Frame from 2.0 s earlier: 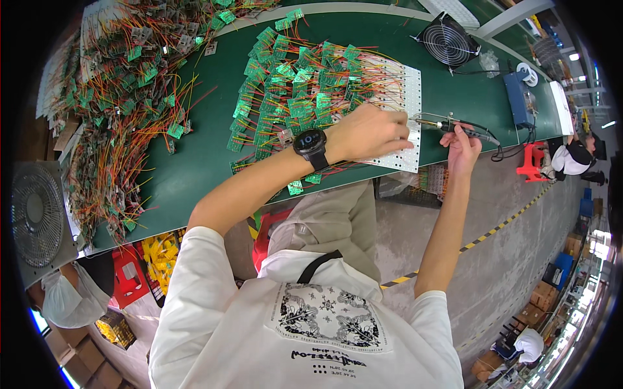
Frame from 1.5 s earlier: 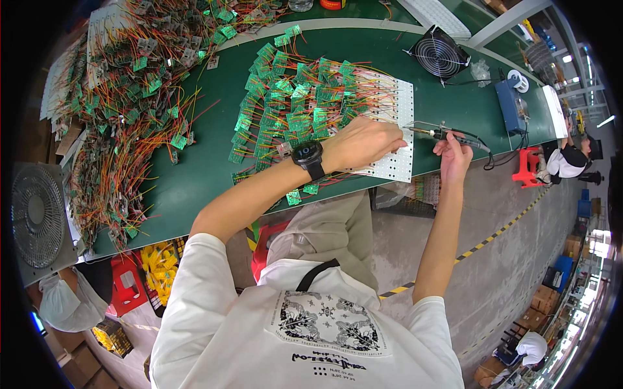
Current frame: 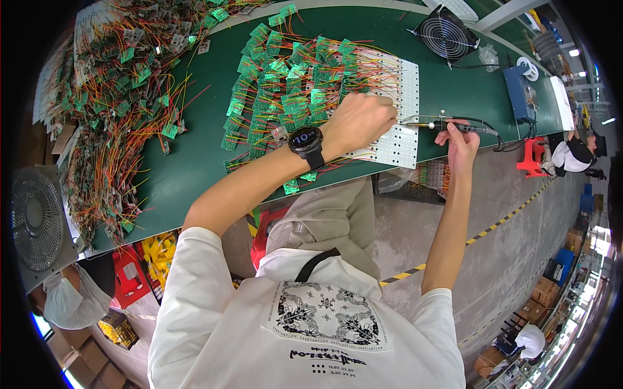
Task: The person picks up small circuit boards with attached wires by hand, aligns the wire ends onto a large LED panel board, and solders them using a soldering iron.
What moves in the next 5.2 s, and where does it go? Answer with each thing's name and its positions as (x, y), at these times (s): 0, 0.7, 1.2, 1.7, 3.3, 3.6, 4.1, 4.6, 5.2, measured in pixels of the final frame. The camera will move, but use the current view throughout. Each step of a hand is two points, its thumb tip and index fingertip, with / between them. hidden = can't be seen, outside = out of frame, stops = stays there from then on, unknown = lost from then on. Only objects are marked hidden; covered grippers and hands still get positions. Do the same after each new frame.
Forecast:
small green circuit board with wires: hidden hidden (166, 136) (172, 155) (208, 195) (204, 190) (257, 266) (290, 261) (315, 261)
left hand: (392, 121)/(385, 119) (397, 123)/(388, 115) (208, 131)/(201, 130) (169, 146)/(163, 145) (197, 175)/(205, 174) (199, 174)/(213, 172) (264, 248)/(275, 249) (292, 242)/(300, 247) (316, 247)/(321, 244)

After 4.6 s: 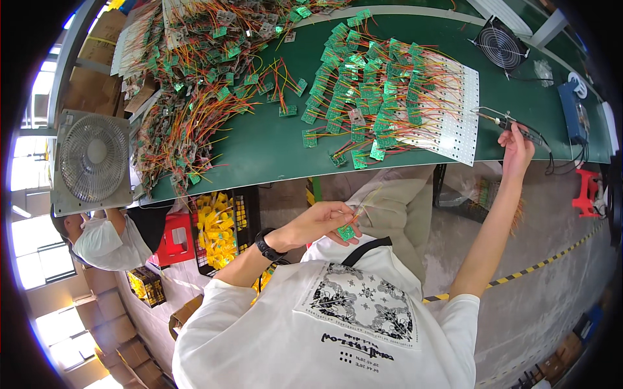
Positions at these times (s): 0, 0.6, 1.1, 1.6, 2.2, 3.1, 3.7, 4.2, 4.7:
small green circuit board with wires: (346, 232) (369, 235) (443, 134) (445, 89) hidden hidden hidden hidden hidden
left hand: (351, 216)/(357, 224) (372, 225)/(377, 224) (441, 121)/(446, 109) (454, 74)/(459, 66) (465, 119)/(466, 116) (446, 120)/(446, 118) (445, 120)/(445, 117) (445, 119)/(445, 117) (453, 138)/(450, 129)

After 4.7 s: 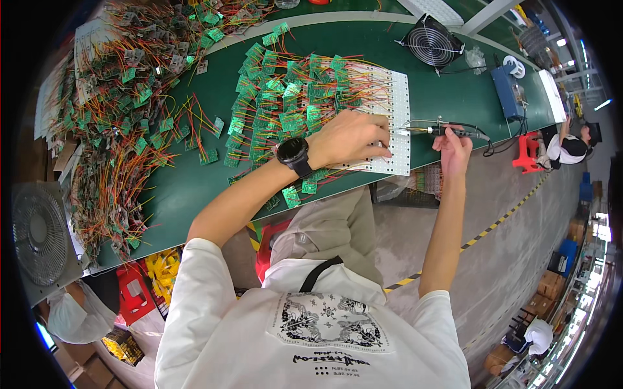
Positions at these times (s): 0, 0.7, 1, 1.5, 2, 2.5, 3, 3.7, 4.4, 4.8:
small green circuit board with wires: (208, 157) (208, 157) (208, 157) (208, 157) (208, 157) (208, 157) (208, 155) (208, 154) (364, 146) hidden
left hand: (386, 152)/(382, 143) (385, 142)/(380, 137) (379, 143)/(380, 138) (379, 142)/(379, 137) (379, 143)/(378, 137) (379, 142)/(377, 133) (214, 151)/(206, 154) (201, 149)/(202, 145) (389, 121)/(389, 118) (383, 144)/(380, 139)

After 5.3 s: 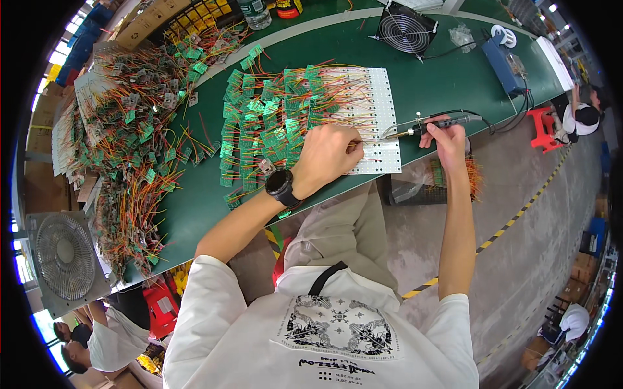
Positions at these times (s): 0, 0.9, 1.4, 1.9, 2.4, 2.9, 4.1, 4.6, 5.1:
left hand: (358, 146)/(355, 142) (357, 144)/(353, 140) (356, 144)/(354, 140) (369, 146)/(367, 137) (365, 150)/(365, 147) (362, 147)/(362, 143) (359, 147)/(357, 142) (213, 153)/(208, 164) (213, 133)/(206, 138)

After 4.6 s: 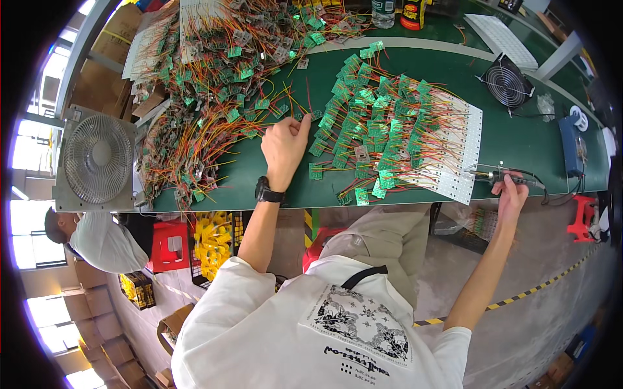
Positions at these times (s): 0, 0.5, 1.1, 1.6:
left hand: (310, 119)/(299, 127) (313, 101)/(303, 103) (310, 100)/(309, 95) (451, 177)/(457, 170)

